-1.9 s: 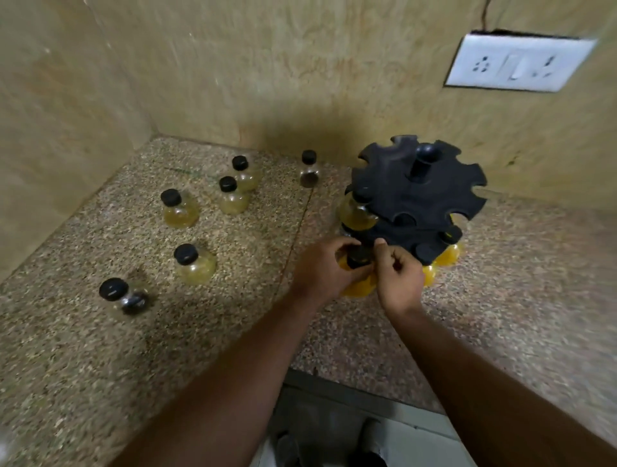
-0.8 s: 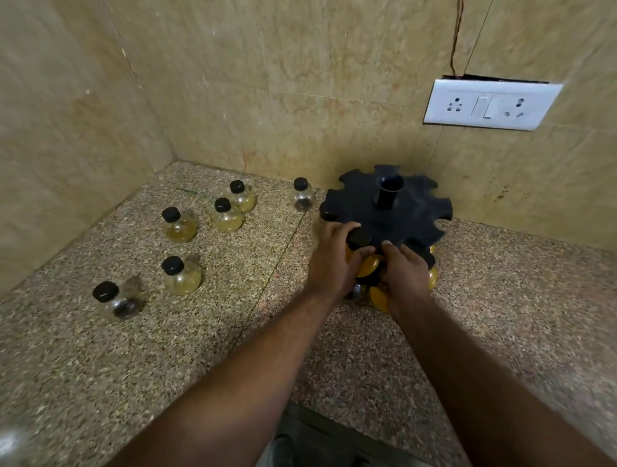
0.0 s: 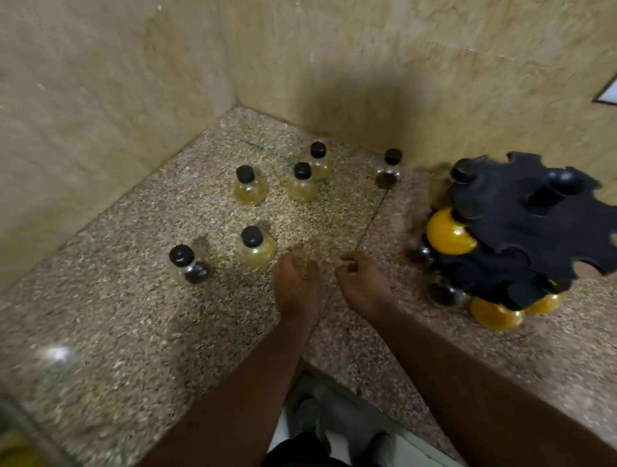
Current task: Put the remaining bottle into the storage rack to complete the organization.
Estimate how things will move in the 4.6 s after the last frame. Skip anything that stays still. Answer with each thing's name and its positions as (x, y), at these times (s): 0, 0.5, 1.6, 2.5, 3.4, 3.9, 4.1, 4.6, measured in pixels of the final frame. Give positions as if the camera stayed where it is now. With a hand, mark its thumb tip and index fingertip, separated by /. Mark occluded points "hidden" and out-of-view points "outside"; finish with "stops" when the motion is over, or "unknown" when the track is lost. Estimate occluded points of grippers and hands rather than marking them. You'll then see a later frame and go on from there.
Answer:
pale yellow round bottle with black cap: (255, 247) (254, 246) (437, 269) (490, 269) (449, 222) stops
clear round bottle with dark contents: (191, 265) (191, 265) (191, 265) (191, 265) (191, 265) (191, 265) (191, 265) (205, 264)
black rotating bottle rack: (528, 229) (528, 229) (528, 229) (528, 222) (430, 251) stops
left hand: (310, 257)/(300, 251) (263, 242)/(239, 232) (457, 275)/(443, 249) (524, 263)/(499, 231) (359, 251)/(348, 243) (230, 287)/(203, 293) (206, 277)/(162, 281) (214, 254)/(196, 244)
right hand: (340, 264)/(342, 255) (276, 299)/(301, 253) (484, 276)/(467, 285) (549, 259)/(541, 259) (392, 255)/(382, 267) (259, 287)/(273, 262) (235, 306)/(255, 264) (236, 303)/(252, 260)

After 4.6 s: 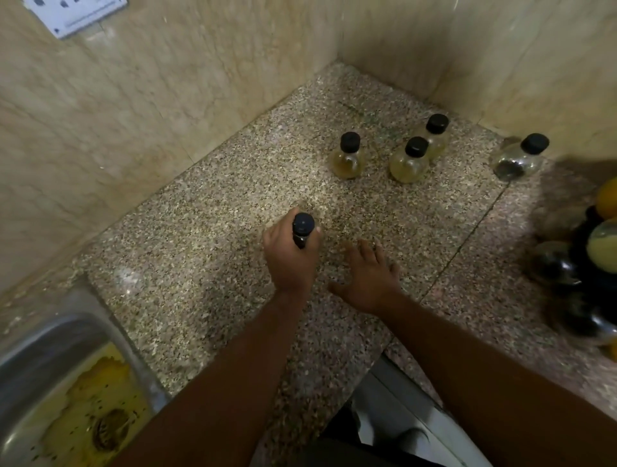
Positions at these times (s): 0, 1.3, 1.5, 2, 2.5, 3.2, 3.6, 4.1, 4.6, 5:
clear round bottle with dark contents: (302, 234) outside outside outside outside stops
clear round bottle with dark contents: (518, 160) (518, 160) (518, 160) (518, 160) (518, 160) (518, 160) (524, 156) (522, 162) (522, 172) (534, 221)
black rotating bottle rack: (596, 279) outside outside outside outside stops
left hand: (317, 227)/(298, 212) outside outside outside outside (532, 178)/(514, 154) (548, 154)/(542, 131) (551, 155)/(550, 129) (560, 169)/(554, 141) (582, 221)/(577, 182)
right hand: (326, 281)/(346, 237) outside outside outside outside (493, 218)/(503, 212) (477, 207)/(508, 191) (465, 203)/(498, 192) (477, 239)/(486, 226) (555, 274)/(545, 268)

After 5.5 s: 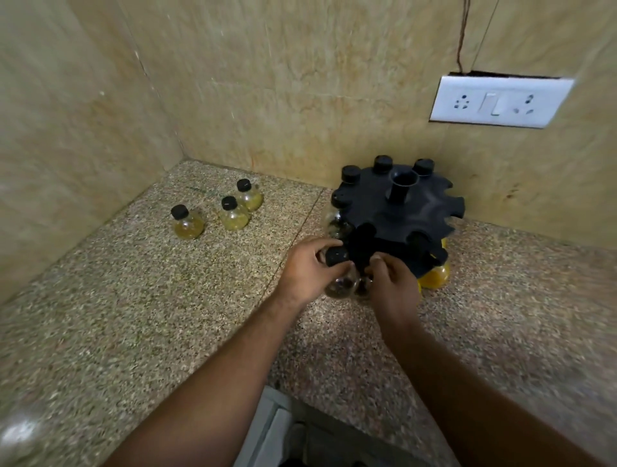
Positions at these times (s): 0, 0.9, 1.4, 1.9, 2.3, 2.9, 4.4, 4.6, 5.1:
clear round bottle with dark contents: (339, 274) (379, 252) (360, 234) (343, 206) stops
pale yellow round bottle with black cap: (233, 214) (233, 214) (233, 214) (233, 214) (233, 214) (232, 210) (335, 265) (356, 256) (373, 243)
black rotating bottle rack: (395, 216) (399, 210) (403, 212) (411, 216) (411, 216) (411, 216) (411, 216) (402, 209) (404, 210)
left hand: (350, 266)/(340, 243) (389, 242)/(378, 231) (363, 217)/(353, 206) (292, 221)/(285, 215) (238, 218)/(216, 211) (238, 204)/(229, 195) (342, 256)/(329, 234) (365, 249)/(354, 224) (383, 233)/(375, 209)
right hand: (378, 257)/(374, 254) (407, 235)/(400, 241) (389, 230)/(372, 239) (314, 237)/(309, 238) (255, 243)/(268, 229) (234, 258)/(255, 227) (367, 246)/(366, 245) (397, 236)/(384, 241) (397, 227)/(392, 233)

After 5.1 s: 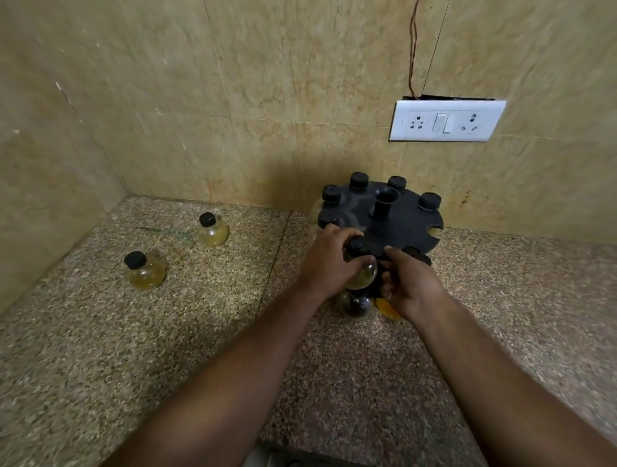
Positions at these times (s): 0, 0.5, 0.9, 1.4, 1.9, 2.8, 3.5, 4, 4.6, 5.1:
pale yellow round bottle with black cap: (361, 267) (360, 258) (328, 222) stops
pale yellow round bottle with black cap: (213, 230) (213, 230) (213, 230) (213, 230) (214, 230) (226, 230) (292, 256) (339, 269) (373, 271) (372, 263)
left hand: (373, 257)/(359, 233) (369, 243)/(351, 226) (314, 226)/(303, 215) (241, 242)/(220, 241) (218, 227)/(198, 217) (229, 218)/(214, 209) (301, 248)/(285, 233) (353, 261)/(336, 238) (385, 261)/(372, 237) (384, 251)/(365, 231)
right hand: (384, 249)/(379, 255) (382, 250)/(377, 255) (322, 262)/(312, 269) (253, 259)/(259, 252) (220, 274)/(238, 248) (236, 255)/(243, 241) (312, 250)/(309, 258) (387, 252)/(379, 259) (397, 249)/(395, 252) (392, 250)/(390, 257)

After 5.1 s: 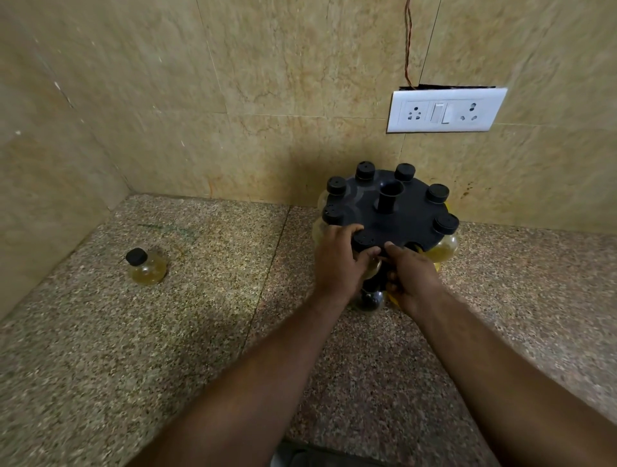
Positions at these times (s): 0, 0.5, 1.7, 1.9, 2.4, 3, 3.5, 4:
pale yellow round bottle with black cap: (368, 258) (329, 229) stops
amber-filled round bottle with black cap: (147, 267) (147, 267) (145, 266) (147, 268) (157, 264) (263, 260) (341, 271) (387, 274)
black rotating bottle rack: (386, 221) (383, 241) (383, 241) (383, 241) (383, 241) (383, 241) (384, 217) (383, 217)
left hand: (377, 247)/(359, 226) (301, 254)/(292, 240) (148, 259)/(132, 248) (151, 261)/(136, 251) (162, 257)/(145, 245) (271, 253)/(249, 230) (350, 265)/(336, 238) (397, 262)/(381, 235)
right hand: (386, 245)/(384, 252) (328, 262)/(320, 271) (166, 317)/(179, 278) (162, 317)/(179, 277) (198, 279)/(198, 269) (298, 253)/(295, 255) (381, 249)/(371, 257) (414, 252)/(414, 264)

